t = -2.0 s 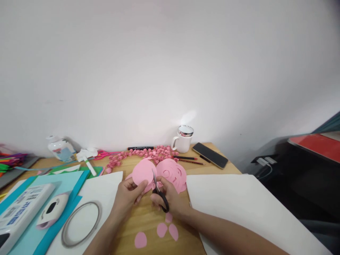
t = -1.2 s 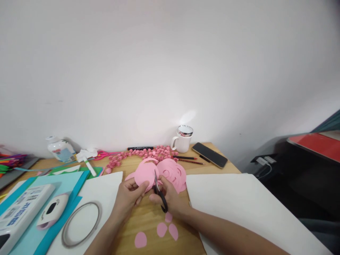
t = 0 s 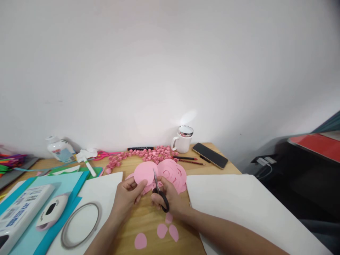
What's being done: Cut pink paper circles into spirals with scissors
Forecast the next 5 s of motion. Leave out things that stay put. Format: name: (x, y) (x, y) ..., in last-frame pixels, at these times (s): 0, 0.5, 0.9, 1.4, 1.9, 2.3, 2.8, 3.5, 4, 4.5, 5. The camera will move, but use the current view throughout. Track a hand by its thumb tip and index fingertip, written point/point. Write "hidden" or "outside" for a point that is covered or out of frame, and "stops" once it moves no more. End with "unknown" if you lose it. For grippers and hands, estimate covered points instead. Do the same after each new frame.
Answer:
right hand: (150, 196)/(153, 185) (149, 197)/(153, 185) (148, 198)/(153, 185) (150, 196)/(153, 185) (148, 198)/(152, 185) (148, 197)/(153, 183) (147, 199)/(152, 185) (147, 204)/(152, 193) stops

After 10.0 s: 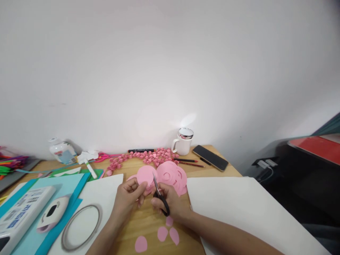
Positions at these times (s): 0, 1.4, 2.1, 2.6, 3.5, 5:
left hand: (149, 183)/(143, 194) (151, 184)/(145, 194) (148, 182)/(140, 194) (153, 185)/(150, 198) (153, 186)/(146, 199) (149, 183)/(146, 194)
right hand: (149, 202)/(153, 197) (148, 207)/(153, 197) (149, 203)/(155, 198) (148, 209)/(152, 200) (149, 206)/(154, 196) (149, 203)/(153, 198)

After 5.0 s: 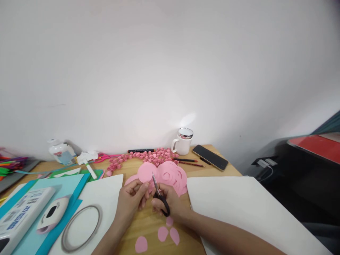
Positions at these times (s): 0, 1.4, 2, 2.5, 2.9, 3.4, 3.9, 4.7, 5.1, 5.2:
left hand: (149, 183)/(146, 194) (152, 184)/(147, 200) (149, 182)/(144, 199) (144, 180)/(142, 195) (150, 184)/(144, 202) (153, 184)/(147, 201) (149, 182)/(145, 197) (151, 184)/(147, 202) stops
right hand: (149, 204)/(154, 198) (149, 207)/(154, 197) (149, 204)/(153, 198) (149, 205)/(153, 199) (148, 211)/(151, 199) (149, 211)/(153, 197) (149, 207)/(152, 198) (148, 209)/(153, 200) stops

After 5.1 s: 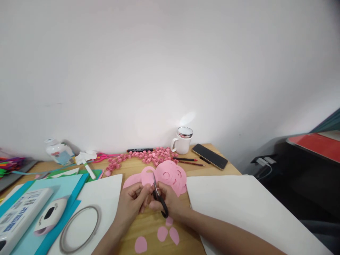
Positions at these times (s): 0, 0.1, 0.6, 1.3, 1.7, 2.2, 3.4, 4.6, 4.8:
left hand: (152, 186)/(145, 203) (151, 185)/(145, 202) (148, 183)/(145, 197) (147, 182)/(145, 195) (151, 187)/(146, 202) (150, 184)/(146, 197) (151, 185)/(146, 201) (142, 181)/(143, 189) (147, 183)/(144, 195)

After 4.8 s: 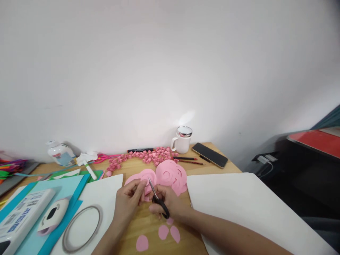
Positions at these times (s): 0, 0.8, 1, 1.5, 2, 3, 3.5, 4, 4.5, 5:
black-handled scissors: (157, 198) (165, 186) (167, 183) (148, 203) (153, 196) (174, 175) (166, 177) (163, 185) (158, 191) (157, 196)
pink paper circle with spiral: (148, 182) (151, 191) (149, 189) (145, 186) (146, 186) (162, 167) (166, 174) (169, 174) stops
pink paper circle: (133, 178) (133, 178) (133, 178) (133, 178) (133, 178) (133, 178) (138, 188) (131, 178) (128, 165) (138, 169)
left hand: (147, 182)/(145, 194) (150, 192)/(147, 197) (140, 185)/(141, 179) (135, 187)/(138, 186) (140, 189)/(139, 188) (143, 190)/(141, 188) (140, 187)/(139, 192) (135, 177)/(134, 179) (141, 178)/(144, 190) (150, 184)/(149, 198)

